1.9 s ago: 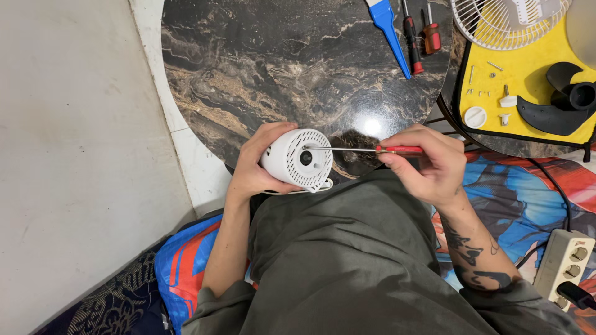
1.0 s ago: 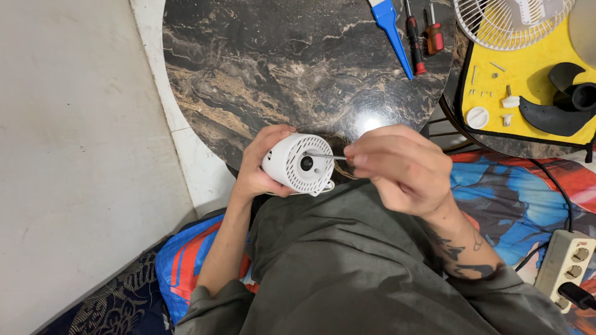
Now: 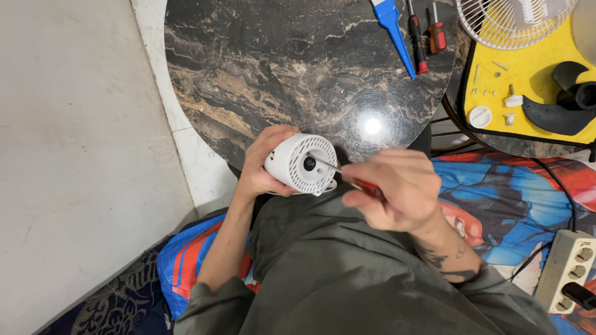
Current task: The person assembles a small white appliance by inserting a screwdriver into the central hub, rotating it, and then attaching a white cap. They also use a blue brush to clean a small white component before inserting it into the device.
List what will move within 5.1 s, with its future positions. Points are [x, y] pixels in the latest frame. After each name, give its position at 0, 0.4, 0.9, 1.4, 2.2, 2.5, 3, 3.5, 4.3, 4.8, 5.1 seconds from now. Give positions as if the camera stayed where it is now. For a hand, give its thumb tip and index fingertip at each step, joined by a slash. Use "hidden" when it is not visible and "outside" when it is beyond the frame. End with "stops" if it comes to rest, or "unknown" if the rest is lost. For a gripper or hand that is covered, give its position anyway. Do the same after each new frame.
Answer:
long red-handled screwdriver: [349, 176] [363, 157] [342, 170] [359, 147] [335, 172] [349, 170] [338, 177] [335, 172] [338, 167] [345, 165] [345, 165]
right hand: [341, 194]/[352, 168] [366, 156]/[365, 148] [377, 178]/[333, 152] [363, 151]/[366, 155] [348, 184]/[345, 164] [345, 173]/[344, 181] [351, 196]/[346, 180] [338, 182]/[349, 181] [325, 182]/[332, 167] [334, 178]/[341, 171] [324, 167]/[322, 153]

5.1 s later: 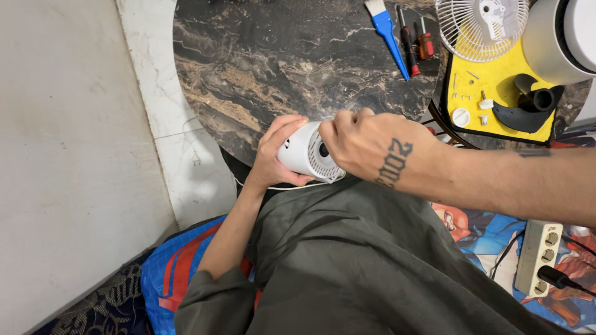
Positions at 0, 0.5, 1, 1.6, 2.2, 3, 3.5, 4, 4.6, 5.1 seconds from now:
white cylindrical fan motor housing: [311, 151] [312, 152] [312, 153] [315, 153] [341, 118] [342, 109] [340, 111] [338, 116] stops
long red-handled screwdriver: [370, 139] [373, 136] [353, 140] [372, 127] [393, 113] [395, 107] [391, 106] [389, 110] [380, 107] [383, 114]
left hand: [317, 174]/[305, 123] [319, 176]/[305, 124] [318, 179]/[299, 128] [314, 180]/[290, 128] [285, 115]/[283, 91] [296, 84]/[336, 72] [296, 86]/[337, 80] [304, 96]/[339, 89] [292, 112]/[321, 64] [294, 102]/[315, 82]
right hand: [352, 141]/[352, 129] [352, 152]/[362, 143] [347, 147]/[360, 142] [318, 189]/[324, 118] [320, 143]/[373, 93] [314, 137]/[376, 89] [313, 140]/[374, 89] [312, 148]/[369, 95] [313, 143]/[362, 98] [310, 149]/[359, 100]

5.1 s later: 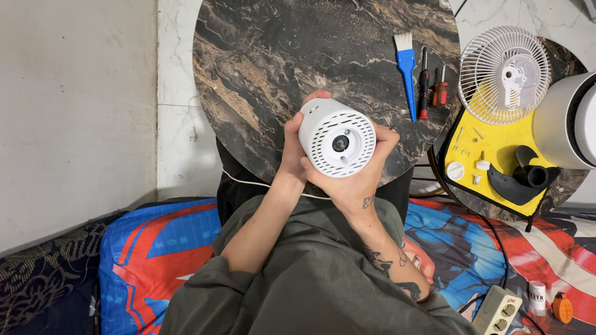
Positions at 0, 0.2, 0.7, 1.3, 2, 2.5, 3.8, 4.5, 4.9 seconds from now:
white cylindrical fan motor housing: [336, 137] [328, 135] [300, 132] [302, 133] [306, 135] [308, 133] [315, 135] stops
long red-handled screwdriver: [384, 148] [384, 152] [398, 154] [393, 148] [416, 143] [421, 133] [440, 131] [443, 131] [446, 132]
left hand: [301, 112]/[327, 97] [290, 111]/[315, 94] [255, 114]/[276, 84] [258, 116]/[277, 88] [273, 121]/[281, 90] [272, 121]/[279, 90] [279, 124]/[284, 94] [285, 129]/[287, 97] [286, 126]/[288, 98]
right hand: [304, 162]/[365, 127] [354, 157]/[395, 133] [378, 152]/[372, 126] [390, 149]/[381, 135] [410, 151]/[402, 138] [405, 138]/[401, 125] [398, 125]/[395, 119] [398, 134]/[394, 122] [399, 143]/[397, 123]

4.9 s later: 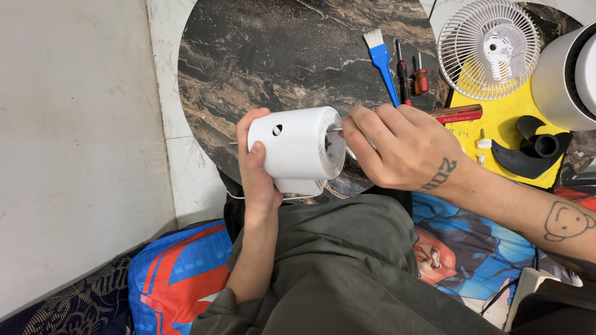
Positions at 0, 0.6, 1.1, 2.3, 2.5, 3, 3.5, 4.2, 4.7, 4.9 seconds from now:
white cylindrical fan motor housing: [296, 144] [296, 144] [298, 145] [296, 144] [295, 144] [286, 154] [302, 161] [333, 179] [341, 187] [347, 188]
long red-handled screwdriver: [405, 120] [404, 123] [408, 119] [399, 124] [399, 124] [394, 133] [382, 130] [358, 139] [364, 148] [364, 148]
left hand: [261, 140]/[262, 113] [260, 141]/[262, 112] [262, 142]/[264, 115] [263, 141]/[261, 113] [261, 141]/[261, 113] [239, 138]/[262, 111] [257, 139]/[288, 115] [293, 150]/[327, 138] [305, 158]/[335, 145] [314, 161]/[342, 149]
right hand: [364, 138]/[355, 120] [362, 137]/[351, 121] [360, 137]/[348, 113] [359, 142]/[350, 126] [364, 137]/[353, 125] [368, 125]/[374, 118] [363, 121]/[369, 118] [340, 127]/[349, 126] [367, 149]/[363, 124] [355, 242]/[360, 151]

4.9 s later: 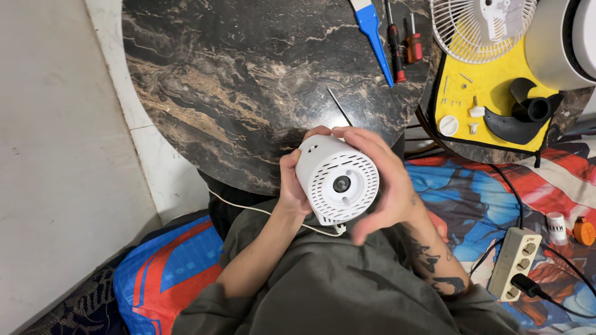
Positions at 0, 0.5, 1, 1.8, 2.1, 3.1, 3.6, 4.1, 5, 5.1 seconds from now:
white cylindrical fan motor housing: [337, 179] [341, 188] [341, 187] [345, 187] [346, 187] [349, 188] stops
left hand: [296, 149]/[327, 131] [307, 156]/[335, 141] [308, 156]/[337, 143] [307, 155]/[341, 141] [310, 158]/[343, 144] [312, 157]/[345, 145] [312, 158]/[348, 146] stops
right hand: [352, 242]/[351, 139] [334, 227]/[346, 155] [333, 225]/[346, 155] [335, 225]/[353, 153] [339, 225]/[356, 153] [341, 226]/[360, 153] stops

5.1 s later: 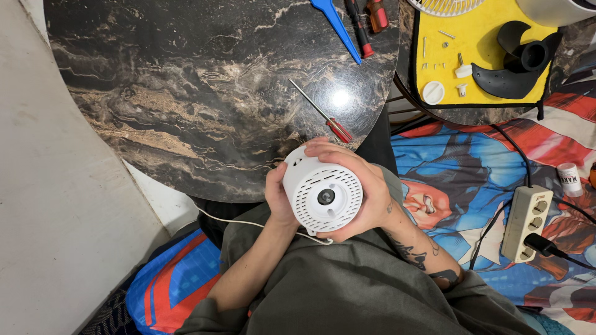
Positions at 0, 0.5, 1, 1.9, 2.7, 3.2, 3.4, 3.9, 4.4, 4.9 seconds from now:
white cylindrical fan motor housing: [323, 190] [323, 188] [322, 190] [322, 190] [313, 184] [287, 180] [271, 173] [255, 173] [257, 174] [274, 175]
long red-handled screwdriver: [322, 113] [322, 113] [322, 113] [322, 113] [322, 113] [320, 115] [323, 111] [327, 112] [320, 116] [306, 132]
left hand: [281, 162]/[322, 141] [280, 162]/[319, 140] [277, 163]/[315, 141] [277, 168]/[314, 136] [267, 160]/[309, 131] [239, 164]/[278, 126] [221, 159]/[258, 120] [205, 164]/[241, 120] [204, 166]/[242, 122] [220, 162]/[262, 121]
right hand: [318, 233]/[320, 157] [319, 234]/[321, 155] [318, 234]/[320, 157] [318, 234]/[323, 156] [373, 195]/[356, 125] [326, 156]/[326, 142] [322, 163]/[319, 148] [334, 144]/[347, 121] [329, 145]/[328, 130] [319, 155]/[320, 148]

